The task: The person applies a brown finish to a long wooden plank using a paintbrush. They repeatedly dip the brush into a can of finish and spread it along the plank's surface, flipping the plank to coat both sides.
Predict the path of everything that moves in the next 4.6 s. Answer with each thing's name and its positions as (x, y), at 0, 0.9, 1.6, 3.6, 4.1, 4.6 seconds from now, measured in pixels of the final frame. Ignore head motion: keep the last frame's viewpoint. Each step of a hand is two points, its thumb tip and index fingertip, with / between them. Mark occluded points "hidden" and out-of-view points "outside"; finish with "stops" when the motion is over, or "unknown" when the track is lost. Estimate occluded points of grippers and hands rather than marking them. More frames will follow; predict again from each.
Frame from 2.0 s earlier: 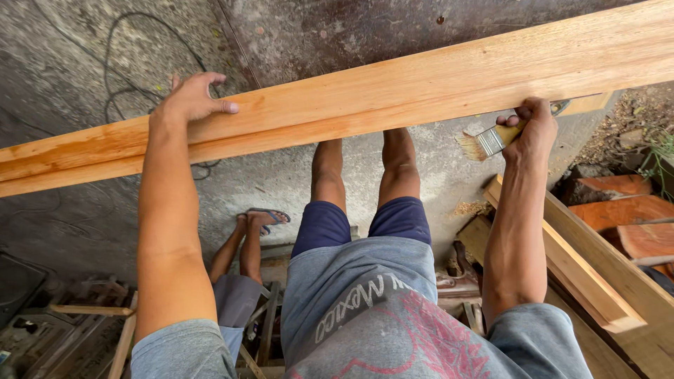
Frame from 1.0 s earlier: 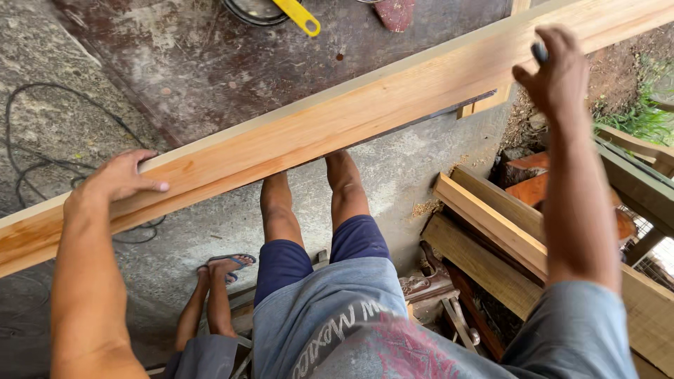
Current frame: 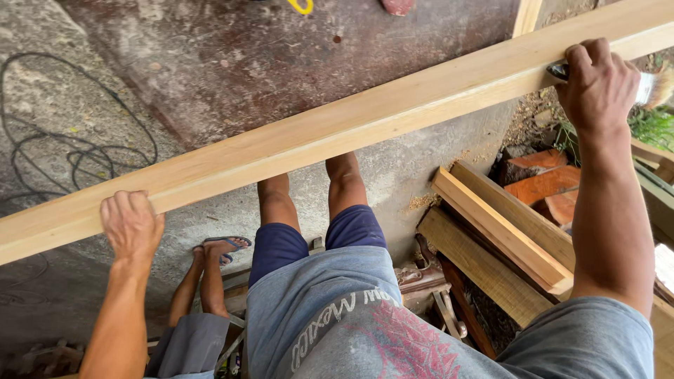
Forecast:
long wooden plank: (348, 126) (391, 148) (309, 169) outside (635, 4) (611, 13)
paintbrush with black-tipped yellow handle: (637, 87) (534, 65) outside outside hidden hidden
left hand: (160, 207)/(143, 194) (260, 198)/(240, 171) (342, 185)/(347, 154) (465, 139)/(484, 92) (461, 144)/(478, 95) (456, 148)/(472, 101)
right hand: (568, 66)/(579, 64) (570, 87)/(569, 66) outside outside unknown

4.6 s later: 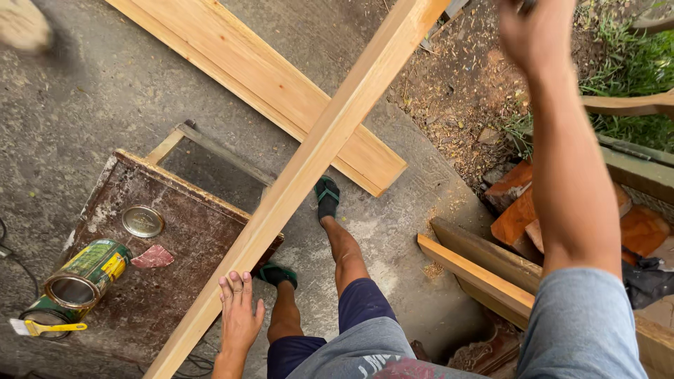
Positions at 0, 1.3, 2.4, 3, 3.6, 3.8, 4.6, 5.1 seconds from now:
long wooden plank: (303, 172) (207, 309) (190, 344) outside outside stops
paintbrush with black-tipped yellow handle: hidden (323, 224) (262, 316) (236, 342) (107, 338) (73, 297) (79, 269) (112, 267)
left hand: (261, 300)/(244, 272) (221, 334)/(192, 317) (209, 359)/(179, 344) (208, 357)/(178, 343) outside outside outside outside

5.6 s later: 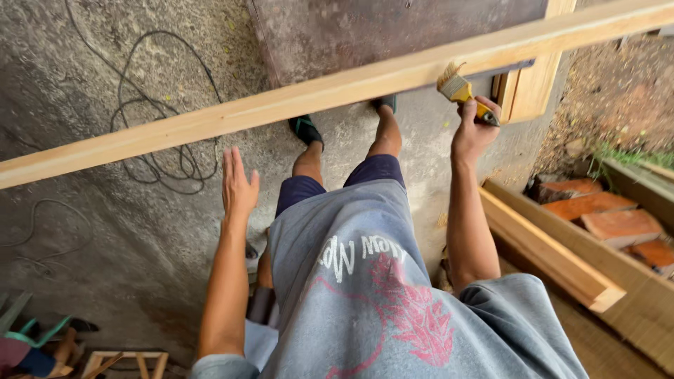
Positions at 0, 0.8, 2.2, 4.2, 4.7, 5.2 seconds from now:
long wooden plank: (348, 87) (300, 97) (322, 89) (384, 111) (366, 116) (293, 109)
paintbrush with black-tipped yellow handle: (465, 96) (403, 107) (534, 105) hidden hidden hidden
left hand: (255, 172)/(233, 147) (265, 134)/(251, 104) (257, 136)/(237, 108) (282, 166)/(265, 143) (274, 171)/(255, 148) (273, 161)/(259, 134)
right hand: (473, 98)/(477, 95) (404, 113)/(407, 112) (526, 88)/(520, 91) unknown

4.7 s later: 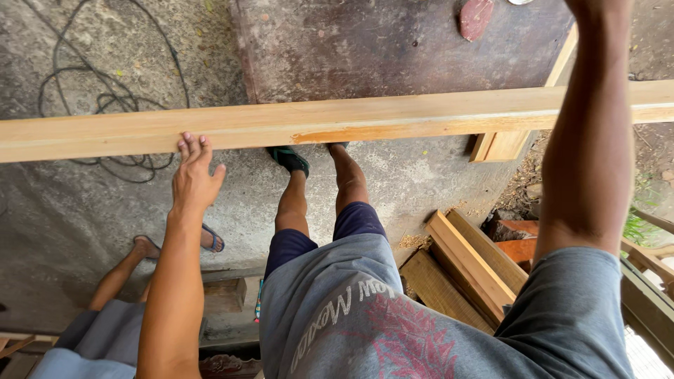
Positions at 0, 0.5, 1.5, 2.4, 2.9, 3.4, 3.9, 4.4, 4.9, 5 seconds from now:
long wooden plank: (342, 120) (263, 92) (128, 84) stops
paintbrush with black-tipped yellow handle: hidden hidden (339, 170) (167, 166) (141, 170) (15, 158) (54, 160) (54, 179) (198, 202) (215, 215)
left hand: (224, 165)/(204, 133) (224, 154)/(211, 119) (87, 195)/(65, 160) outside outside outside outside outside outside outside

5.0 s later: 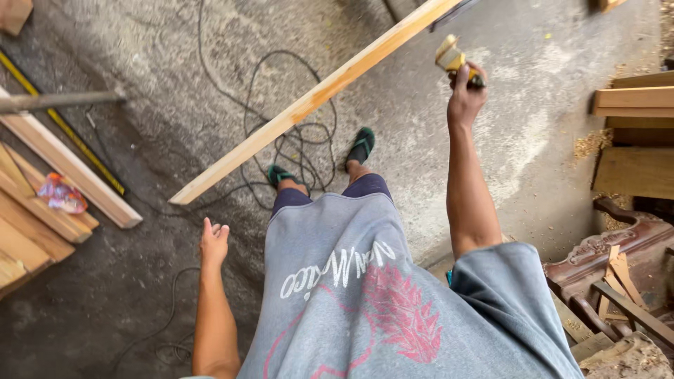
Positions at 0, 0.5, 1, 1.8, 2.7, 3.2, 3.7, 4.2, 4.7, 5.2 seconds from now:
long wooden plank: (321, 95) (375, 74) (465, 46) (300, 125) stops
paintbrush with black-tipped yellow handle: (457, 63) (546, 56) outside outside outside outside (288, 85) (337, 99) (409, 54) (402, 67)
left hand: (229, 225)/(206, 215) (254, 150)/(236, 129) (309, 143)/(292, 126) (422, 192)/(404, 190) (430, 185)/(408, 181) (402, 205)/(379, 213) (319, 269)/(311, 266) (281, 257)/(258, 260) (255, 226)/(232, 218) (217, 217)/(197, 204)
right hand: (462, 70)/(463, 65) (558, 48)/(561, 44) outside outside outside outside (300, 73)/(300, 71) (349, 90)/(347, 88) (413, 56)/(413, 54) (400, 67)/(400, 67)

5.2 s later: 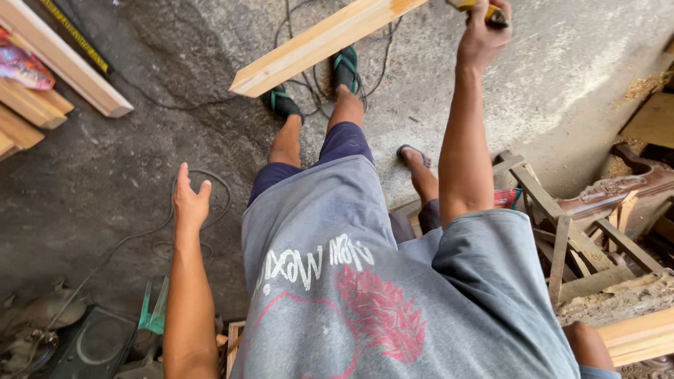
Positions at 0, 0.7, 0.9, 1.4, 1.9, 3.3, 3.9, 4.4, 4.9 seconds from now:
long wooden plank: (326, 39) (326, 39) (326, 39) (326, 39) (326, 39) outside outside stops
paintbrush with black-tipped yellow handle: (476, 7) (344, 49) (274, 83) (221, 91) (213, 99) (510, 47) outside outside hidden
left hand: (207, 185)/(181, 167) (181, 200)/(159, 183) (172, 206)/(150, 190) (161, 210)/(138, 197) (165, 208)/(143, 196) (198, 25)/(193, 7) outside outside outside
right hand: (473, 8)/(472, 6) (345, 54)/(346, 50) (294, 80)/(295, 74) (234, 93)/(239, 87) (212, 104)/(215, 99) (516, 55)/(517, 51) outside outside unknown

